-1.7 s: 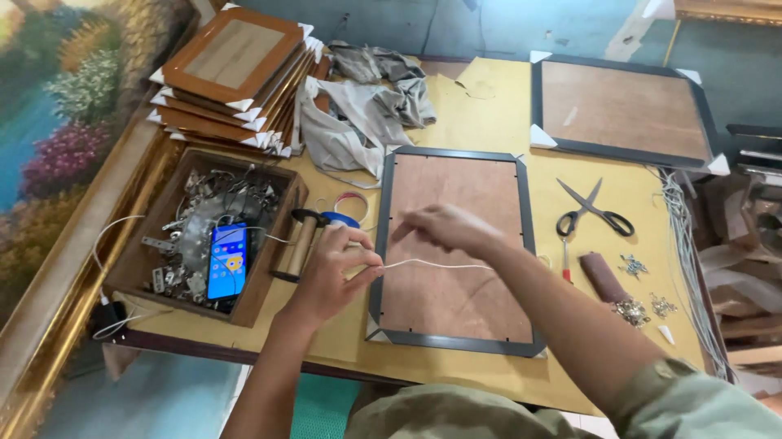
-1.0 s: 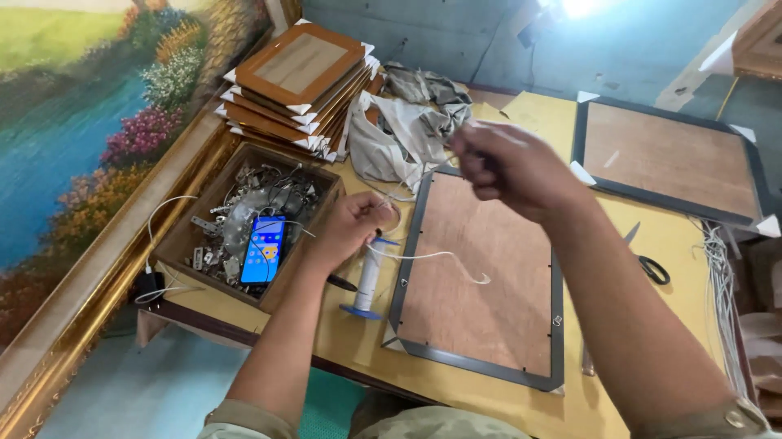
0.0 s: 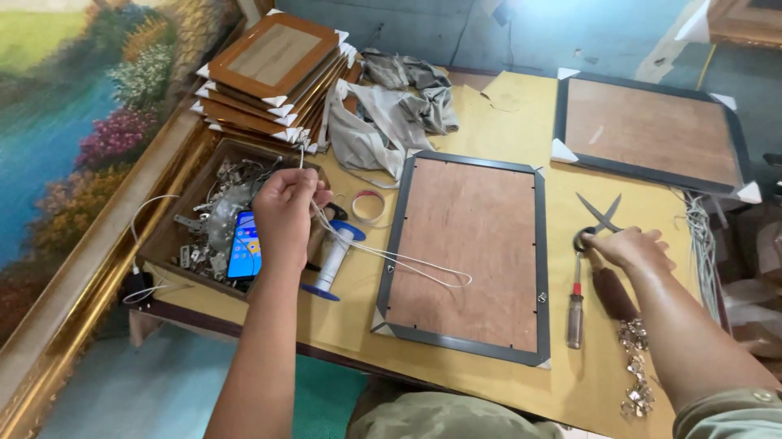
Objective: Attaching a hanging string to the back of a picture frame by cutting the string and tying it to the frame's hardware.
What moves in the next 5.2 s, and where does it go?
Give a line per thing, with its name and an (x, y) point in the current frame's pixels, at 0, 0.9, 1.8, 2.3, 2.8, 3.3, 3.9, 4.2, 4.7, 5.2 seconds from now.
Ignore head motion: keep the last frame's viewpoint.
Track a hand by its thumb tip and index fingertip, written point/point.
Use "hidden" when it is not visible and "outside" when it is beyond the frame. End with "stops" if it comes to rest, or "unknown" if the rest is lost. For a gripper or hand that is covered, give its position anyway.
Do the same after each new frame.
white string: (393, 257) (267, 251) (257, 299) (291, 262) (415, 216) (427, 245) (455, 223) (440, 224) stops
black-handled scissors: (604, 224) (351, 256) (245, 275) (421, 243) (582, 227) (570, 226) stops
left hand: (312, 173)/(316, 179) (231, 204)/(237, 192) (224, 259)/(256, 276) (271, 256)/(271, 237) (420, 217)/(424, 212) (437, 233)/(439, 232) (393, 264)/(393, 258) (391, 269)/(391, 266) stops
right hand: (581, 232)/(636, 233) (384, 259)/(356, 304) (280, 273)/(282, 308) (404, 261)/(429, 246) (574, 250)/(578, 244) (450, 226)/(444, 223) (516, 145)/(507, 134) (405, 267)/(400, 249) (401, 275)/(405, 275) (400, 264)/(403, 270)

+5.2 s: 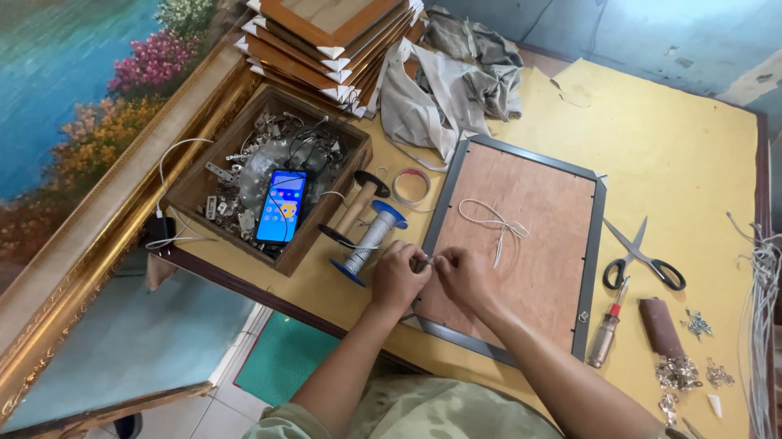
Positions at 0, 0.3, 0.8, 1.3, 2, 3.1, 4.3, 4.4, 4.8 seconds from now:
white string: (486, 222) (489, 222) (487, 222) (464, 250) (479, 257) (521, 229) (537, 324) stops
left hand: (428, 268)/(422, 261) (426, 264)/(423, 262) (423, 261)/(426, 247) (417, 241)/(416, 244) (453, 214)/(453, 210) (456, 197)/(445, 193) (582, 319)/(576, 315) (587, 316)/(577, 318) (589, 319)/(582, 315)
right hand: (437, 258)/(438, 264) (434, 262)/(437, 264) (430, 263)/(434, 266) (460, 267)/(471, 266) (543, 249)/(523, 233) (614, 193)/(626, 190) (592, 334)/(616, 321) (594, 336)/(617, 325) (586, 336)/(610, 332)

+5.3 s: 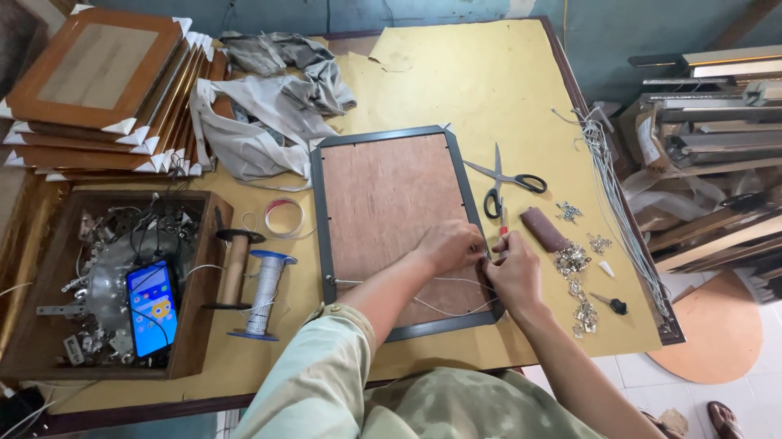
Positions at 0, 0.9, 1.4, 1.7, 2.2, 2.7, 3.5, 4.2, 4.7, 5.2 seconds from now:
white string: (446, 280) (441, 278) (435, 260) (363, 275) (358, 275) (361, 275) (364, 274) (382, 272) (369, 273) (396, 267)
left hand: (482, 257)/(477, 253) (484, 240)/(482, 235) (485, 223)/(480, 243) (475, 258)/(480, 245) (478, 251)/(481, 248) (478, 263)/(483, 248) (478, 260)/(482, 243) (485, 254)/(483, 247) (478, 247)/(480, 245) (484, 231)/(483, 204)
right hand: (487, 262)/(499, 251) (483, 248)/(490, 234) (506, 216)/(506, 216) (498, 261)/(495, 246) (482, 271)/(489, 263) (485, 266)/(492, 256) (486, 263)/(487, 264) (487, 262)/(490, 263) (484, 254)/(492, 252) (498, 247)/(498, 241)

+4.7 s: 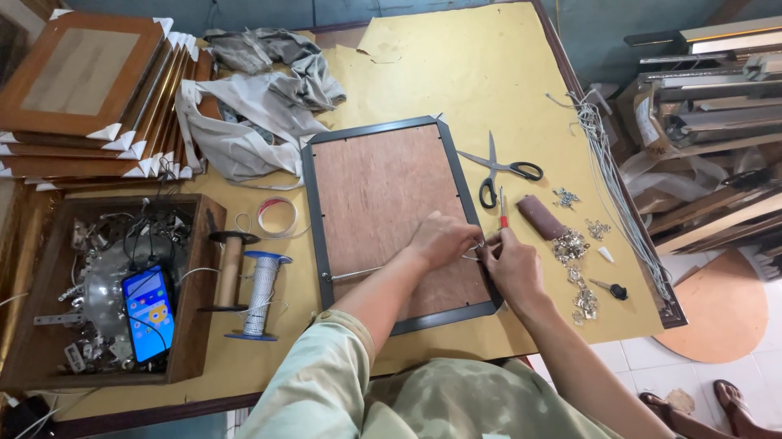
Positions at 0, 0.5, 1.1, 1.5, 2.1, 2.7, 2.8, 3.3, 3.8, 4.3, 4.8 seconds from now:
white string: (367, 271) (394, 263) (407, 260) (392, 276) (401, 308) (409, 287) (414, 284) (417, 279) (429, 287) stops
left hand: (474, 240)/(477, 238) (479, 224)/(477, 197) (489, 228)/(481, 215) (434, 269)/(439, 252) (458, 324)/(436, 320) (468, 267)/(466, 264) (467, 259)/(467, 255) (474, 251)/(466, 251) (478, 251)/(470, 243) (478, 236)/(462, 233) (477, 243)/(467, 232)
right hand: (481, 247)/(489, 245) (493, 240)/(493, 234) (485, 241)/(478, 235) (474, 255)/(468, 252) (478, 270)/(472, 263) (478, 258)/(473, 250) (475, 263)/(469, 262) (477, 258)/(467, 251) (481, 245)/(475, 242) (492, 251)/(475, 236) (489, 246)/(484, 217)

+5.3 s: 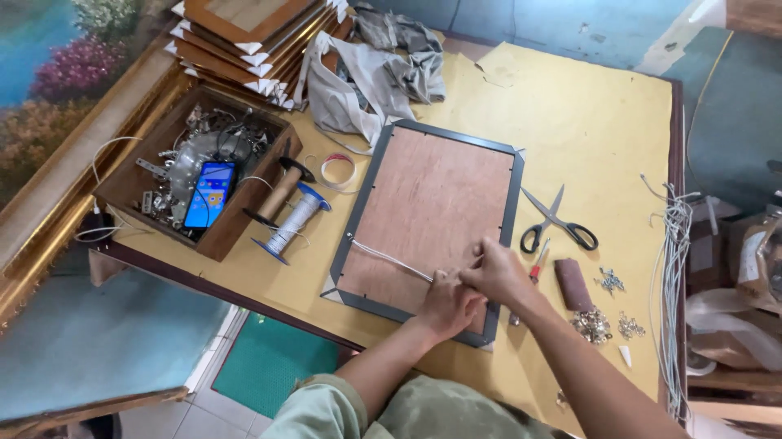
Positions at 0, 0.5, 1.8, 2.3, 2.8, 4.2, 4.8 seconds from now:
white string: (412, 270) (386, 260) (386, 260) (386, 260) (386, 260) (435, 266) (391, 239)
roll of tape: (338, 169) (334, 166) (416, 220) (442, 244) (341, 178) stops
small piece of white tape: hidden hidden hidden hidden (449, 196) (448, 234) (448, 244)
left hand: (480, 299)/(480, 297) (357, 199)/(350, 180) (397, 220)/(389, 235) (430, 269)/(422, 265) (417, 211)/(413, 206) (452, 261)/(448, 262) (445, 263)/(448, 264)
right hand: (461, 276)/(476, 260) (415, 248)/(414, 243) (415, 191)/(415, 191) (442, 202)/(451, 203) (477, 217)/(479, 216) (457, 268)/(454, 240) (466, 272)/(461, 244)

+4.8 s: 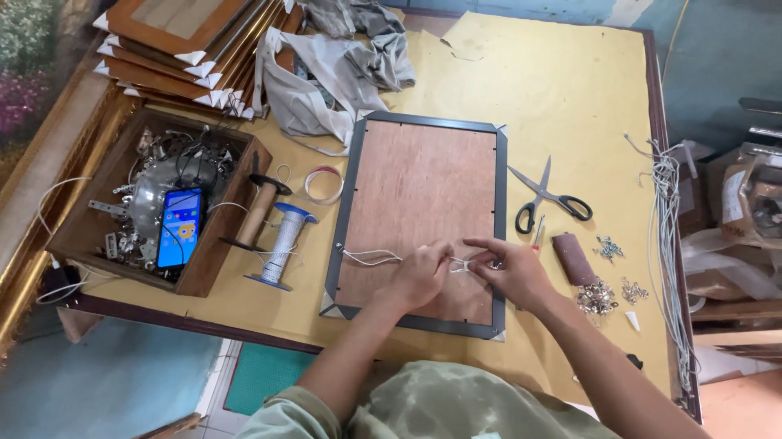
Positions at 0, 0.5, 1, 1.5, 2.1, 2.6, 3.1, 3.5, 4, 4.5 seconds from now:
black picture frame: (422, 219) (422, 219) (422, 219) (422, 219) (423, 218) (439, 206) (520, 136) (589, 84) (623, 81) (626, 65)
white string: (393, 257) (391, 257) (391, 256) (387, 257) (419, 244) (419, 244) hidden hidden hidden hidden
small piece of white tape: (462, 265) (457, 260) (455, 268) (449, 269) (466, 249) (466, 249) hidden hidden hidden hidden
left hand: (448, 261)/(452, 262) (451, 266)/(451, 270) (449, 263)/(447, 271) (449, 263)/(446, 272) (357, 252)/(328, 229) (341, 204)/(342, 208) (397, 50)/(381, 32) (493, 80)/(502, 88) (442, 226)/(447, 213) (395, 264)/(395, 254)
right hand: (473, 269)/(463, 241) (465, 264)/(461, 245) (451, 273)/(449, 266) (464, 269)/(454, 272) (479, 256)/(499, 227) (513, 223)/(518, 204) (648, 132)/(622, 137) (634, 146)/(640, 134) (600, 116)/(623, 124) (589, 108)/(588, 106)

